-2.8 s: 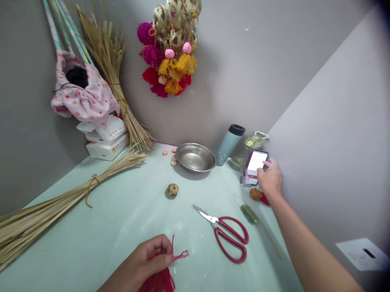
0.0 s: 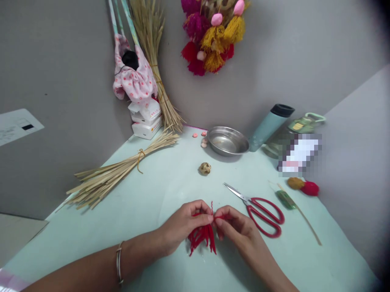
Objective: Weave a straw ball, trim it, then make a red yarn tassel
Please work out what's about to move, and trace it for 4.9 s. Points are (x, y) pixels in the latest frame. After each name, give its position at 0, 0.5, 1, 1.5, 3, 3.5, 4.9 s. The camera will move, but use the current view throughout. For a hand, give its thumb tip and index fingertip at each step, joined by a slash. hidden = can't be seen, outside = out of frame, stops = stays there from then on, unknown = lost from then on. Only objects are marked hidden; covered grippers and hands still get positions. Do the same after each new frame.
left hand: (217, 216)/(210, 219) (217, 217)/(209, 219) (216, 216)/(209, 218) (216, 215)/(210, 218) (214, 209)/(210, 215) (218, 217)/(211, 222) (216, 216)/(212, 220)
right hand: (214, 216)/(215, 224) (214, 219)/(215, 225) (215, 218)/(217, 223) (216, 220)/(217, 225) (219, 212)/(216, 210) (222, 211)/(218, 212) (219, 213)/(219, 225)

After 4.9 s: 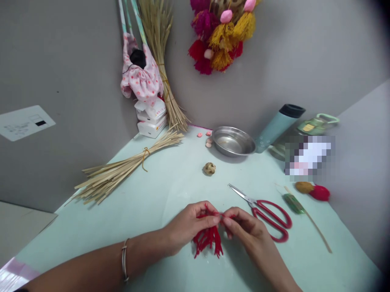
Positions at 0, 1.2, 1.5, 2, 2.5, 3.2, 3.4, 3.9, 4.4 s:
left hand: (221, 217)/(216, 220) (225, 224)/(216, 225) (226, 228)/(219, 228) (221, 217)/(216, 220) (221, 217)/(215, 219) (221, 215)/(215, 219) (222, 217)/(215, 219) (220, 215)/(214, 217) (226, 226)/(217, 224)
right hand: (224, 214)/(224, 226) (224, 213)/(224, 221) (237, 206)/(235, 210) (215, 227)/(220, 240) (218, 223)/(221, 234) (217, 225)/(218, 234) (221, 222)/(220, 227) (225, 216)/(223, 218) (220, 218)/(235, 239)

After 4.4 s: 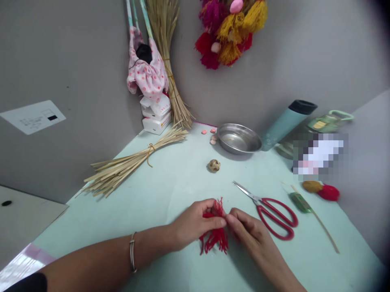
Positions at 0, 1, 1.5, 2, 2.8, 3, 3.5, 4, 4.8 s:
left hand: (232, 222)/(222, 220) (227, 217)/(221, 216) (227, 213)/(222, 213) (227, 215)/(220, 216) (224, 210)/(217, 213) (226, 212)/(218, 216) (231, 218)/(224, 219) (229, 214)/(222, 218) (228, 214)/(221, 215)
right hand: (226, 214)/(240, 235) (225, 219)/(228, 225) (224, 218)/(227, 225) (230, 212)/(231, 217) (241, 209)/(235, 200) (231, 212)/(226, 215) (230, 214)/(230, 228) (224, 214)/(234, 234) (223, 221)/(227, 224)

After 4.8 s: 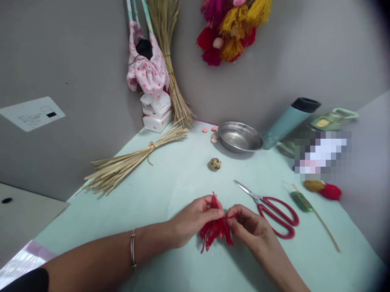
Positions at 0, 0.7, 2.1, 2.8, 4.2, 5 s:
left hand: (229, 213)/(222, 213) (227, 206)/(221, 209) (229, 212)/(221, 209) (226, 217)/(222, 216) (223, 227)/(223, 221) (230, 219)/(224, 216)
right hand: (224, 220)/(228, 222) (225, 214)/(229, 222) (244, 202)/(238, 202) (226, 215)/(227, 222) (224, 221)/(227, 229) (225, 214)/(229, 229)

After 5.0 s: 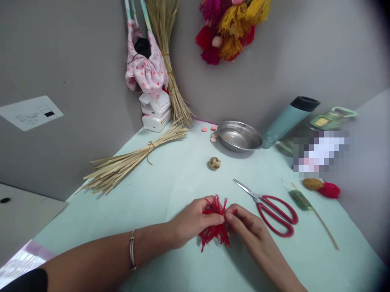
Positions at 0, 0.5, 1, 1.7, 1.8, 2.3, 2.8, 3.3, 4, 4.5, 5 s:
red yarn tassel: (215, 225) (215, 225) (216, 224) (217, 218) (217, 221) (216, 223) (216, 223) (215, 225) (218, 225) (217, 221) (214, 217)
left hand: (229, 218)/(223, 215) (228, 216)/(222, 215) (231, 217)/(223, 214) (226, 206)/(218, 207) (230, 214)/(222, 211) (230, 213)/(223, 213) (228, 213)/(220, 214) (225, 219)/(221, 218) (235, 220)/(223, 218) (231, 211)/(224, 212) (227, 206)/(219, 210)
right hand: (224, 212)/(228, 227) (223, 215)/(225, 220) (225, 215)/(226, 219) (227, 211)/(229, 218) (227, 210)/(228, 218) (226, 209)/(234, 232) (226, 210)/(230, 229) (224, 213)/(227, 224) (226, 214)/(230, 223) (222, 217)/(231, 227) (227, 210)/(227, 223)

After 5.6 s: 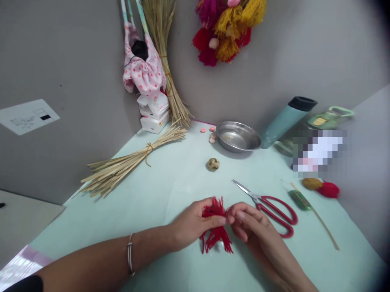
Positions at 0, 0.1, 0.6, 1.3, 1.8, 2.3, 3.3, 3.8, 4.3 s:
red yarn tassel: (216, 226) (217, 230) (213, 222) (215, 226) (208, 218) (215, 225) (215, 227) (214, 224) (212, 218)
left hand: (231, 219)/(225, 217) (236, 230)/(228, 225) (226, 212)/(221, 215) (229, 222)/(222, 218) (221, 203)/(216, 207) (227, 214)/(221, 215) (231, 221)/(221, 221) (227, 211)/(220, 215) (223, 204)/(219, 208)
right hand: (233, 209)/(232, 219) (234, 207)/(229, 209) (223, 217)/(227, 229) (227, 215)/(229, 223) (220, 221)/(226, 232) (226, 212)/(227, 224) (222, 221)/(227, 226) (223, 217)/(228, 224) (230, 207)/(229, 212)

